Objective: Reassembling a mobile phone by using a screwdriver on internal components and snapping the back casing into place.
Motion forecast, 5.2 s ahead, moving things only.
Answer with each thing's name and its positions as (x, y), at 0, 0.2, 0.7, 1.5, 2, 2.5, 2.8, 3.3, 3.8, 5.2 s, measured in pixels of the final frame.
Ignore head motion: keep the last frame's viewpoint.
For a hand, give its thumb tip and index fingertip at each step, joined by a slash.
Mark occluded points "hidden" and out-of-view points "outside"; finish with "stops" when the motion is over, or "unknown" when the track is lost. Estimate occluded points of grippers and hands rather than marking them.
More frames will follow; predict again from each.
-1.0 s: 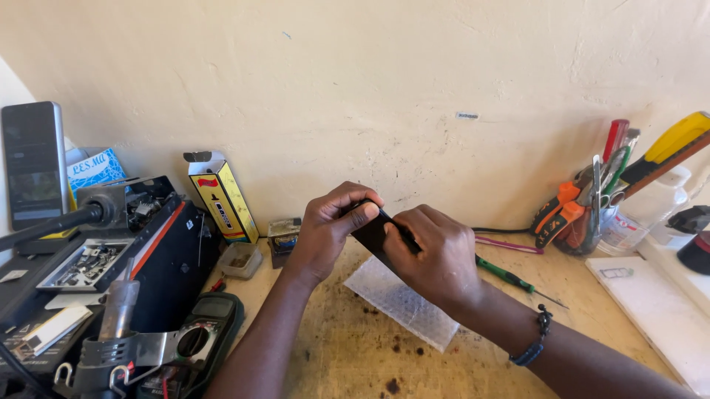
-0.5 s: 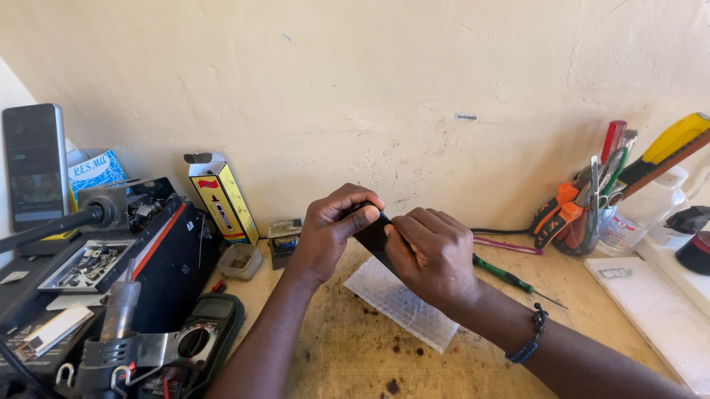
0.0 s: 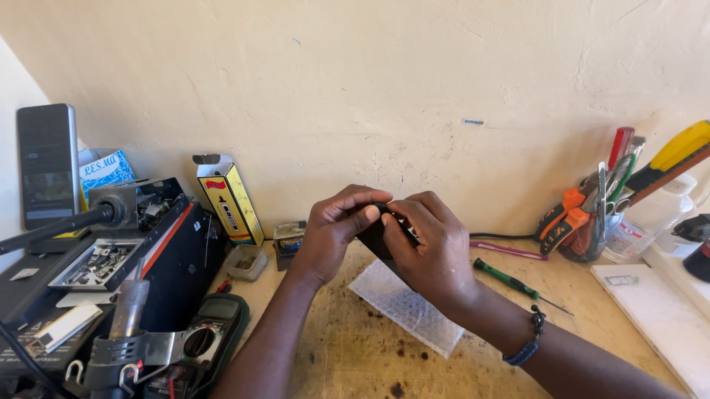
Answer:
black smartphone: (384, 238) (382, 239) (378, 237) (384, 240) (383, 239) (402, 224) (404, 220) (409, 231) (412, 299) (405, 285)
left hand: (385, 211)/(391, 197) (383, 207)/(389, 197) (374, 205)/(379, 198) (365, 204)/(370, 198) (365, 205)/(367, 199) (372, 199)/(374, 182) (388, 212)/(386, 185) (368, 193)/(374, 176) (376, 224)/(374, 203) (391, 233)/(389, 224)
right hand: (390, 212)/(387, 207) (389, 210)/(386, 211) (386, 214)/(380, 213) (400, 236)/(400, 233) (400, 233)/(398, 235) (406, 226)/(401, 209) (406, 220)/(405, 208) (412, 226)/(404, 202) (392, 275)/(401, 273) (166, 135)/(143, 142)

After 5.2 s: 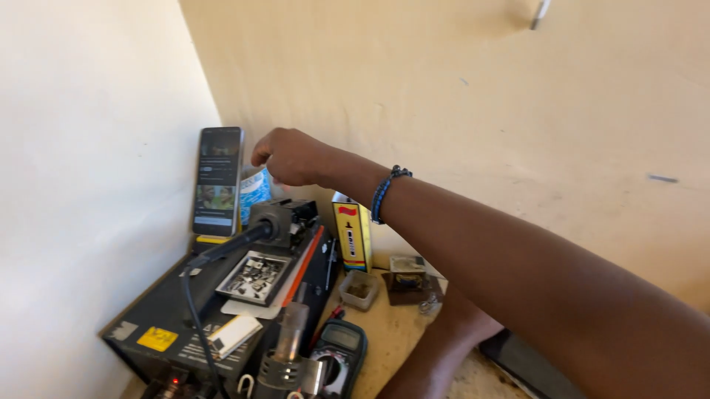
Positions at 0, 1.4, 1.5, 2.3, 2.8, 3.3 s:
yellow rubber bands: hidden hidden hidden (246, 146) (273, 141) (373, 295)
right hand: (275, 164)/(250, 168) (245, 189)/(227, 190) (243, 189)/(226, 190) (286, 140)/(245, 142) (308, 141)/(271, 137) (384, 291)/(374, 284)

